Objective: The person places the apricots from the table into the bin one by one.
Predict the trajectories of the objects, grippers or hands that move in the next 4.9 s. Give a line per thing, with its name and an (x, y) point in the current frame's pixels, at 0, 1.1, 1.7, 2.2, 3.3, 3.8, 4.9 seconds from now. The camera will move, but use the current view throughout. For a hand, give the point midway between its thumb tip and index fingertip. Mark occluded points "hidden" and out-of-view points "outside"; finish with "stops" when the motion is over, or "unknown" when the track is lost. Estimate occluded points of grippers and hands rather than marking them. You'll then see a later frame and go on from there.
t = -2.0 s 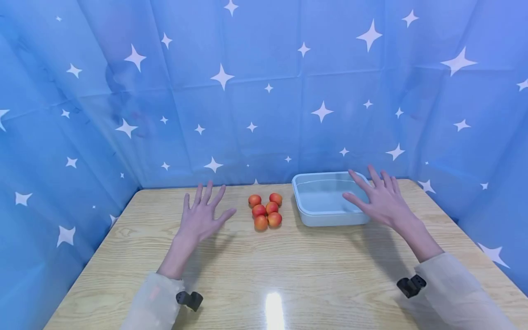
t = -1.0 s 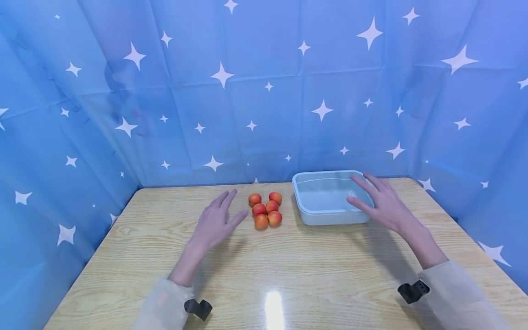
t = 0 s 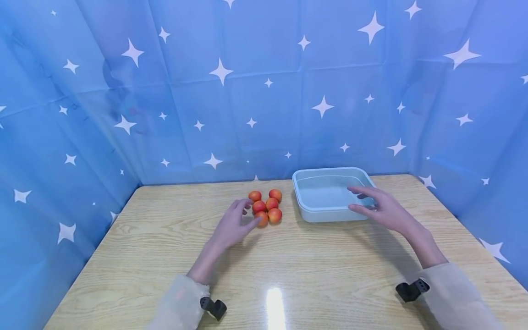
orange-red apricot: (262, 219) (262, 218) (260, 208) (270, 194) (303, 193) (335, 205) hidden
left hand: (264, 211) (271, 217) (268, 205) (278, 194) (310, 192) (311, 194) (291, 203)
right hand: (357, 198) (357, 209) stops

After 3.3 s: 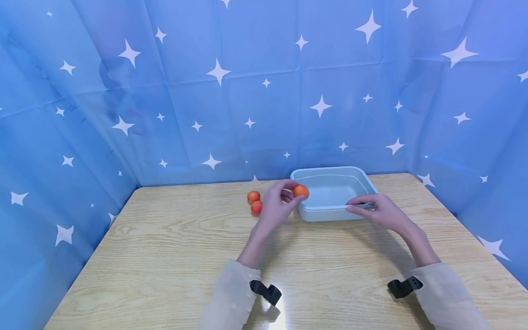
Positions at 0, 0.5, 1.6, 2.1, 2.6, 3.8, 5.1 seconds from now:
orange-red apricot: (301, 192) (333, 204) hidden hidden hidden hidden hidden
orange-red apricot: (273, 215) (273, 215) (273, 215) (274, 215) (274, 215) (306, 192) hidden
left hand: (309, 192) (309, 193) (289, 203) (283, 213) (283, 214) (313, 193) (279, 199)

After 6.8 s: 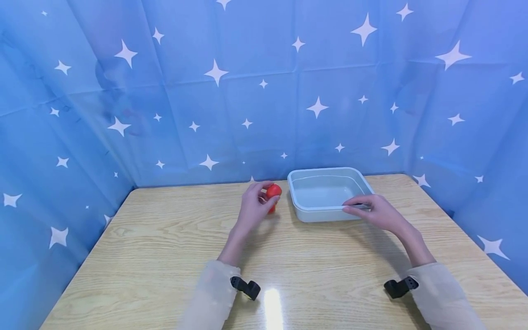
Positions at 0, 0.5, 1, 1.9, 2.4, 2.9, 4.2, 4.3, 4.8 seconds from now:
orange-red apricot: (273, 192) (295, 192) (328, 205) stops
orange-red apricot: (271, 208) (271, 208) (271, 208) (271, 208) (264, 209) (267, 200) (309, 198) (314, 205) (314, 205)
left hand: (283, 191) (304, 192) (307, 192) (282, 203) (277, 208) (279, 199) (314, 191) (313, 190) (296, 187)

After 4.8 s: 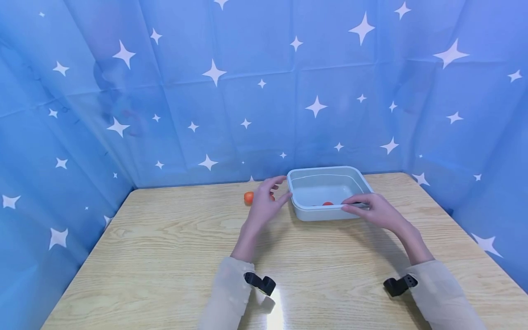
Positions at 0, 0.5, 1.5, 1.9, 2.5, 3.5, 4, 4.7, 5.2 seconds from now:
orange-red apricot: (271, 197) (271, 197) (268, 204) (272, 197) (287, 190) (306, 202) stops
left hand: (295, 186) (284, 194) (279, 204) (284, 195) (299, 190) (310, 187) (284, 190) (267, 193) (261, 198)

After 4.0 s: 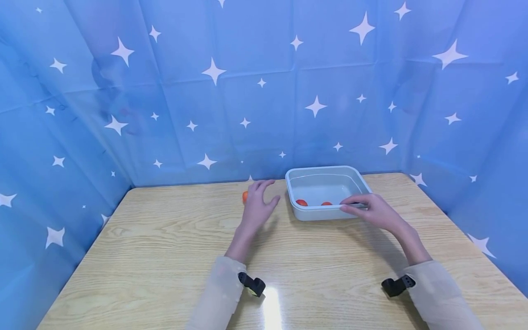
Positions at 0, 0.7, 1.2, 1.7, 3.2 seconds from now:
orange-red apricot: (246, 197) (246, 197) (249, 198) (254, 194) (312, 193)
left hand: (283, 189) (266, 193) (260, 197) (263, 194) (314, 188)

